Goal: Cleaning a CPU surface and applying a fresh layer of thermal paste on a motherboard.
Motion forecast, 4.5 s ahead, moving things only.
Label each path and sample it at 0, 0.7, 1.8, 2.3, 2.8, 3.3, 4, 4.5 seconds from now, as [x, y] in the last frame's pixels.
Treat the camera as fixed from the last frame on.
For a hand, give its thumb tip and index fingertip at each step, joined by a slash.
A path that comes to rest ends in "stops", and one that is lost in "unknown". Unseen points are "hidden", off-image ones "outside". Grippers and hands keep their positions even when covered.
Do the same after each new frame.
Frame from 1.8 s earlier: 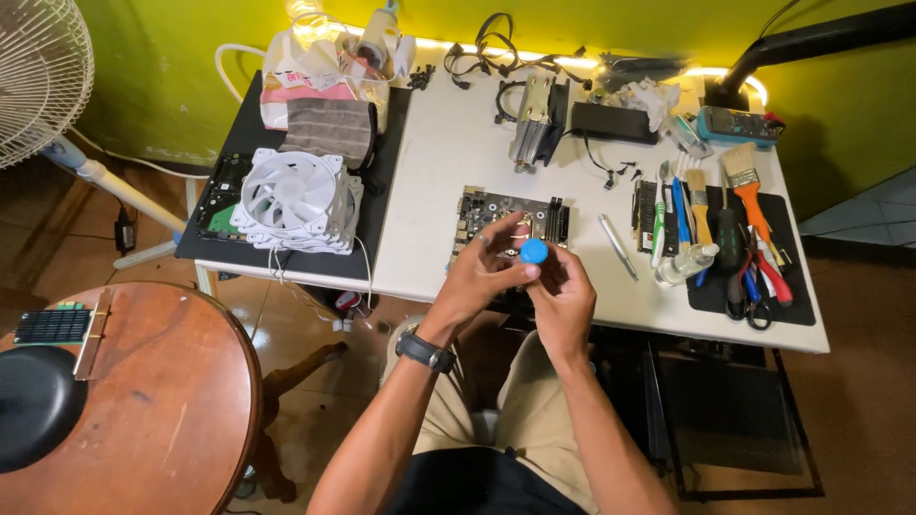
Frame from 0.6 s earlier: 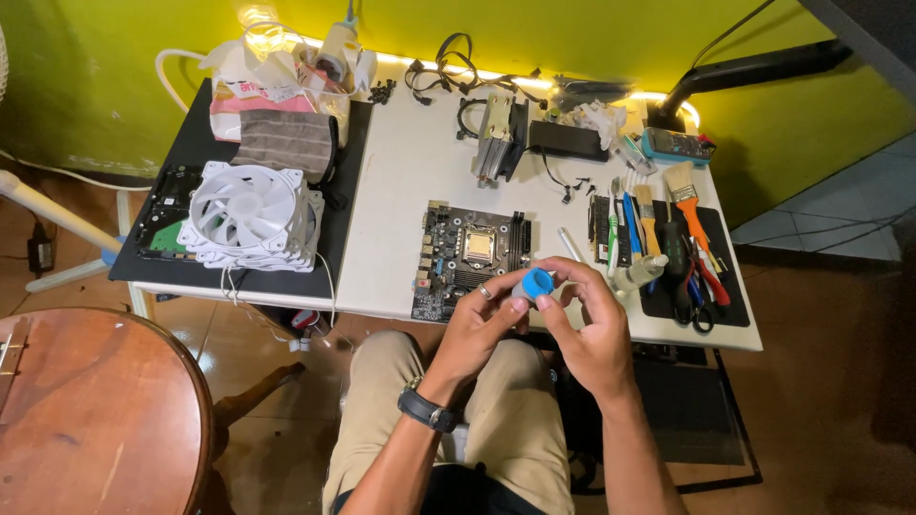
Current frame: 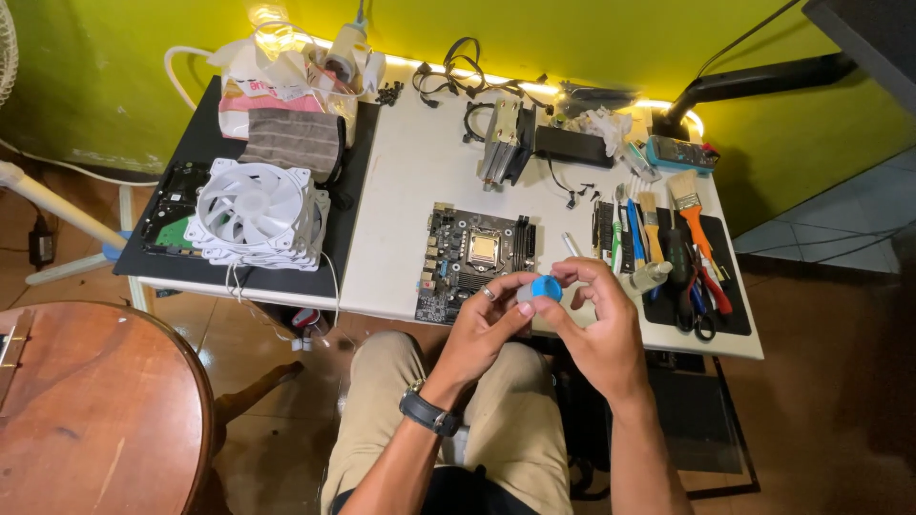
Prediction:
small jar with blue lid: [542, 290] [547, 299] [544, 307] [541, 310] [554, 298] [563, 287] [562, 250] [553, 247]
left hand: [532, 304]/[537, 273] [523, 295]/[551, 285] [520, 294]/[548, 297] [523, 302]/[541, 297] [538, 303]/[549, 283] [559, 304]/[551, 261] [494, 272]/[485, 245] [413, 235]/[419, 229]
right hand: [538, 299]/[559, 272] [542, 317]/[560, 290] [546, 326]/[550, 289] [543, 323]/[543, 295] [557, 314]/[566, 272] [567, 300]/[568, 265] [556, 263]/[568, 225] [603, 168]/[613, 153]

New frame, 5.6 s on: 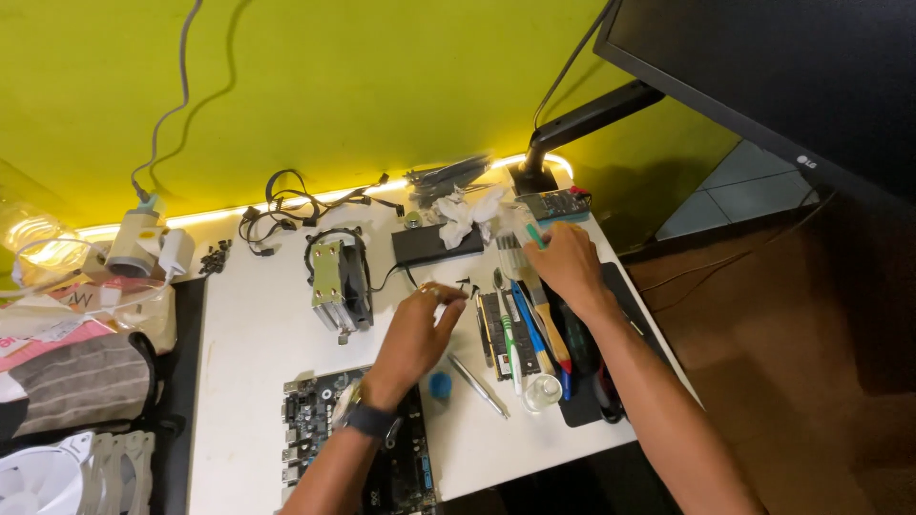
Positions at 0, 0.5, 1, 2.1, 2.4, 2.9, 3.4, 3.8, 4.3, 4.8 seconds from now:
thermal paste syringe blister pack: [527, 226] [566, 283] [532, 307] outside outside outside outside outside outside outside
left hand: [465, 303]/[468, 297] [495, 238]/[486, 221] [487, 234]/[511, 239] outside outside outside outside outside outside outside
right hand: [531, 251]/[540, 252] [579, 307]/[575, 298] [562, 329]/[564, 308] outside outside outside outside/[388, 494] outside/[395, 503] outside outside/[379, 505]

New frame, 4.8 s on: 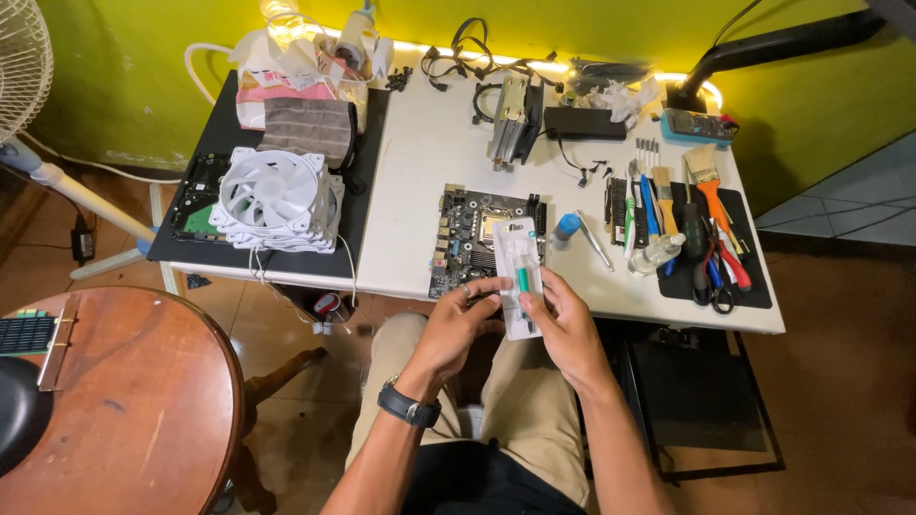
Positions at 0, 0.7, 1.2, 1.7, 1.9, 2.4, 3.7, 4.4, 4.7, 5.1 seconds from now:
thermal paste syringe blister pack: [520, 278] [536, 270] [556, 241] [546, 177] [545, 174] [544, 207] [550, 246] [548, 251] [566, 255] [569, 244]
small white plastic spatula: hidden hidden hidden hidden hidden hidden [504, 211] [500, 210] [518, 237] [520, 258]
left hand: [502, 297]/[511, 279] [531, 296]/[527, 286] [549, 269]/[540, 240] [547, 201]/[522, 177] [533, 200]/[514, 181] [533, 198]/[523, 185] [539, 228]/[532, 228] [530, 208]/[538, 217] [558, 236]/[555, 249] [555, 257]/[552, 271]
right hand: [521, 293]/[527, 263] [541, 287]/[553, 257] [559, 254]/[574, 224] [543, 183]/[557, 154] [547, 182]/[558, 157] [546, 228]/[560, 197] [549, 259]/[563, 234] [550, 265]/[561, 235] [564, 265]/[579, 240] [574, 259]/[590, 237]

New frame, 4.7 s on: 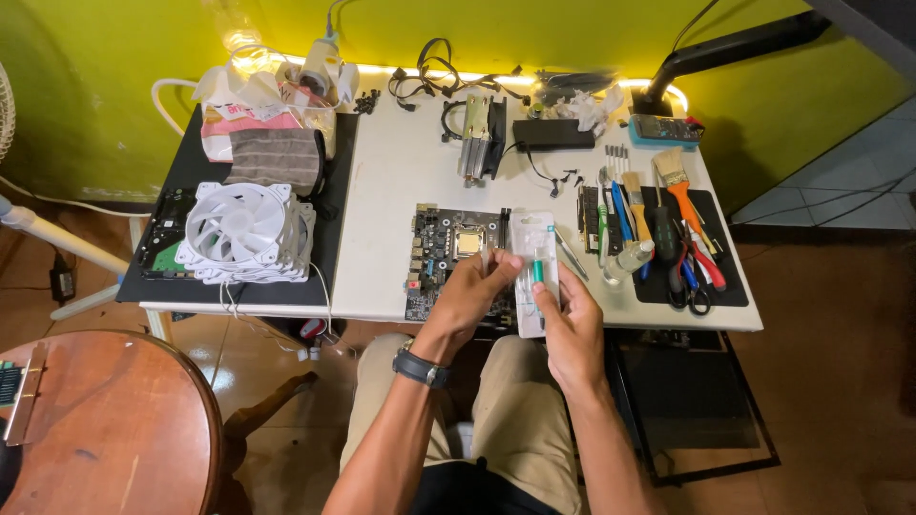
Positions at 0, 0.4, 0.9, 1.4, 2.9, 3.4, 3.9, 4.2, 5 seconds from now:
thermal paste syringe blister pack: [535, 273] [538, 262] [534, 264] [532, 266] [537, 297] [538, 300] [541, 313] [542, 311] [701, 132]
small white plastic spatula: [485, 259] [489, 280] [480, 282] [471, 257] [499, 234] [481, 230] [478, 241] [475, 237] [407, 249]
left hand: [524, 256]/[523, 269] [524, 277]/[522, 290] [516, 280]/[511, 274] [520, 252]/[521, 247] [513, 247]/[508, 241] [505, 256]/[508, 248] [506, 261]/[507, 270] [511, 253]/[513, 261] [362, 224]/[376, 216]
right hand: [534, 283]/[548, 257] [545, 275]/[561, 252] [534, 274]/[545, 244] [530, 281]/[549, 243] [533, 313]/[547, 275] [533, 321]/[542, 277] [542, 340]/[540, 291] [540, 336]/[540, 289] [690, 145]/[709, 129]

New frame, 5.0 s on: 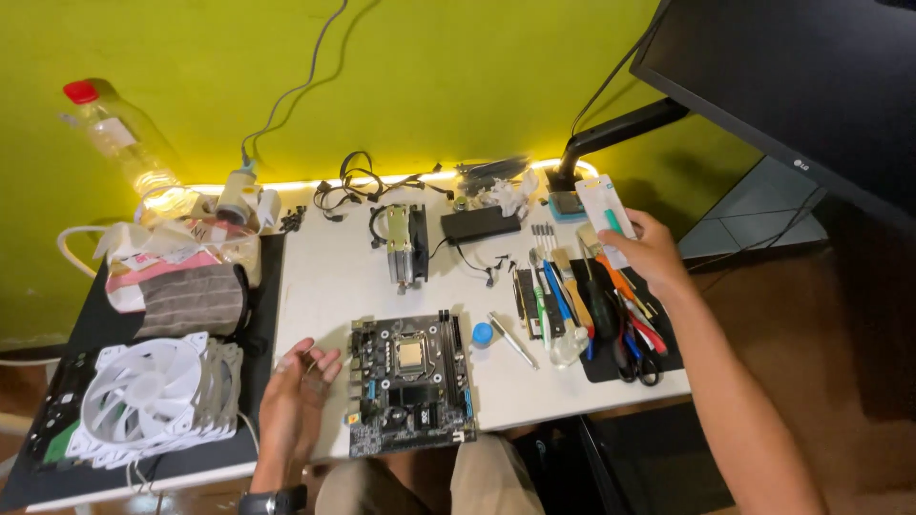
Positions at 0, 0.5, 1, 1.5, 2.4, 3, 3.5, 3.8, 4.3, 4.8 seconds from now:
thermal paste syringe blister pack: [608, 220] [568, 200] [565, 200] [587, 206] [566, 194] stops
small white plastic spatula: [341, 381] [305, 391] [297, 396] [297, 400] [304, 400] [367, 395] [434, 388] [446, 388] [447, 373] [562, 334]
left hand: [293, 358]/[309, 345] [288, 350]/[319, 337] [287, 354]/[318, 340] [286, 358]/[317, 342] [298, 354]/[327, 345] [400, 329]/[424, 314] [431, 356]/[466, 369] [409, 396]/[422, 353] [396, 417]/[389, 337] [497, 274]/[512, 260]
right hand: [601, 234]/[615, 214] [570, 212]/[588, 187] [571, 206]/[576, 196] [601, 215]/[604, 210] [582, 195]/[582, 185] [476, 335]/[468, 314] [446, 376]/[455, 353] [455, 379]/[453, 346] [463, 384]/[456, 362] [568, 353]/[558, 348]

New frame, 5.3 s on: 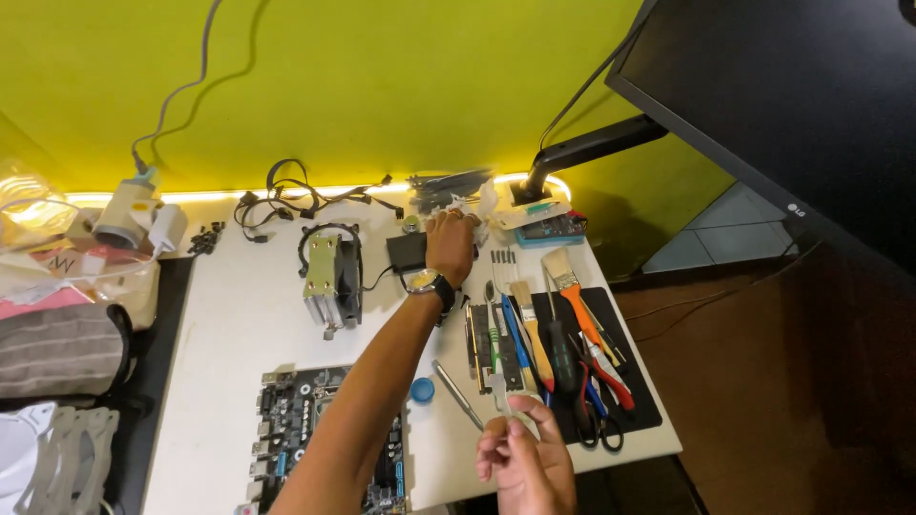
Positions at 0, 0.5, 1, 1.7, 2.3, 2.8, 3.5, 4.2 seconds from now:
small white plastic spatula: [501, 401] [514, 360] [345, 490] hidden hidden outside hidden hidden
crumpled white tissue: [465, 212] [495, 289] [331, 481] outside [346, 483] [338, 498] outside outside
left hand: [458, 237]/[474, 223] [468, 285]/[485, 281] outside/[346, 455] outside [325, 475]/[346, 485] [293, 481]/[326, 492] outside [332, 510]/[349, 512]
right hand: [511, 429]/[509, 404] [515, 393]/[511, 368] [352, 504]/[349, 500] outside outside outside outside outside

